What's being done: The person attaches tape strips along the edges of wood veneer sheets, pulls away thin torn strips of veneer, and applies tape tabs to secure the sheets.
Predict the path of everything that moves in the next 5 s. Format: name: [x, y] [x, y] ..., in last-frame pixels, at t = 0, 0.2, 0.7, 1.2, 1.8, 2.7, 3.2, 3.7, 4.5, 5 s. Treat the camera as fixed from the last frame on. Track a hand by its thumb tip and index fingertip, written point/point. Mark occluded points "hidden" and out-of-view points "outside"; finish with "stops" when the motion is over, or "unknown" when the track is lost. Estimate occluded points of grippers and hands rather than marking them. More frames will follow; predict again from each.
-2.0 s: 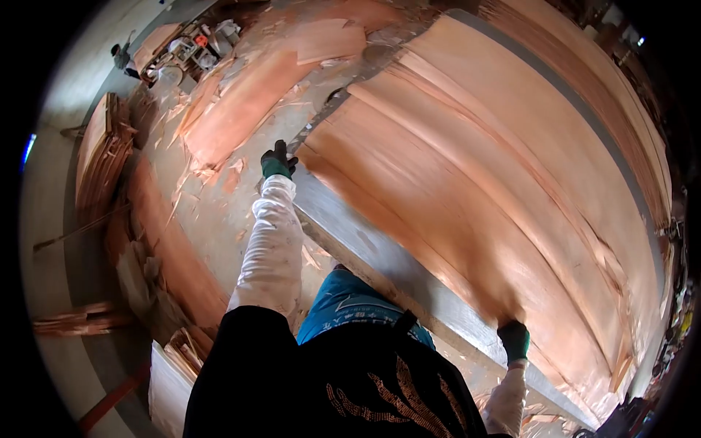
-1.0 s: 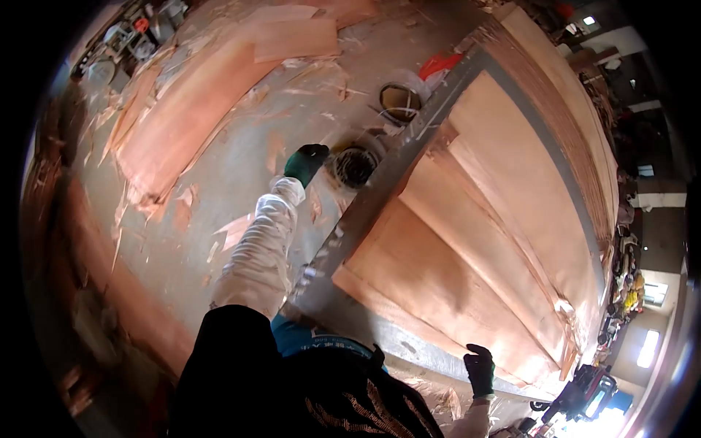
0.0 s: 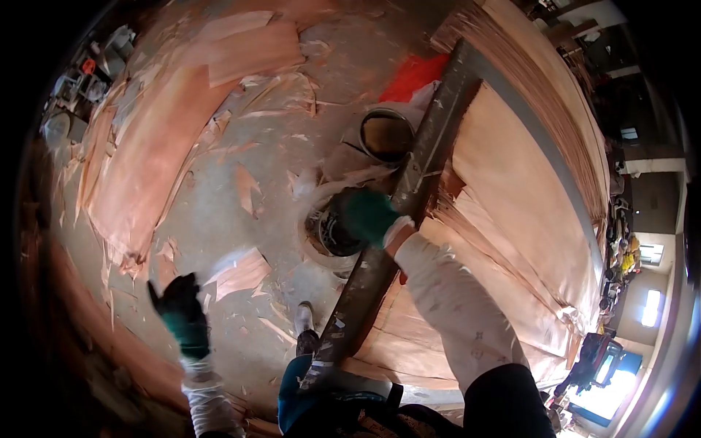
long white tape strip: [239, 258] [257, 232] [238, 246] [317, 202] [344, 179] [390, 131] [461, 247] [526, 433] outside outside
left hand: [188, 291]/[191, 278] [158, 306]/[161, 296] [145, 309]/[138, 297] [235, 264]/[226, 246] [329, 192]/[332, 189] [379, 158]/[378, 133] [440, 189]/[438, 162] [494, 428]/[531, 424] unknown
right hand: [345, 215]/[341, 209] [360, 206]/[357, 201] [334, 202]/[334, 199] [359, 211]/[364, 213] [369, 199]/[370, 177] [414, 120]/[415, 122] [593, 341]/[594, 340] outside/[544, 435] [480, 392]/[484, 386] [392, 390]/[396, 381]

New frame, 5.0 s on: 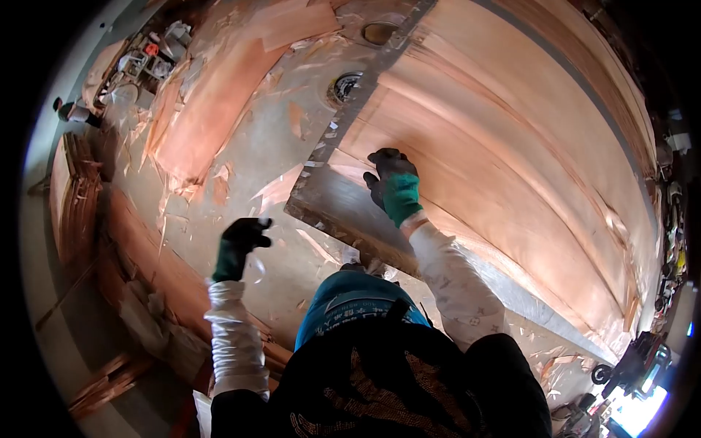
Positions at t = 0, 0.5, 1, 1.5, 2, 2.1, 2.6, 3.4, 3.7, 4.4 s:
long white tape strip: [259, 266] [327, 185] [331, 197] [306, 213] [470, 249] [463, 249] [450, 268] [436, 335] [516, 319] [545, 302]
left hand: [258, 232]/[263, 223] [322, 190]/[328, 183] [349, 165]/[351, 164] [309, 204]/[309, 201] [474, 246]/[472, 234] [470, 241]/[466, 230] [463, 249]/[461, 238] [440, 324]/[438, 326] [514, 327]/[511, 322] [545, 295]/[543, 291]
right hand: [371, 178]/[373, 160] [373, 174]/[371, 157] [357, 177]/[355, 162] [403, 195]/[398, 178] [491, 246]/[493, 237] [490, 246]/[492, 238] [470, 253]/[475, 239] [585, 305]/[587, 301] [562, 311]/[568, 301] [560, 303]/[561, 293]

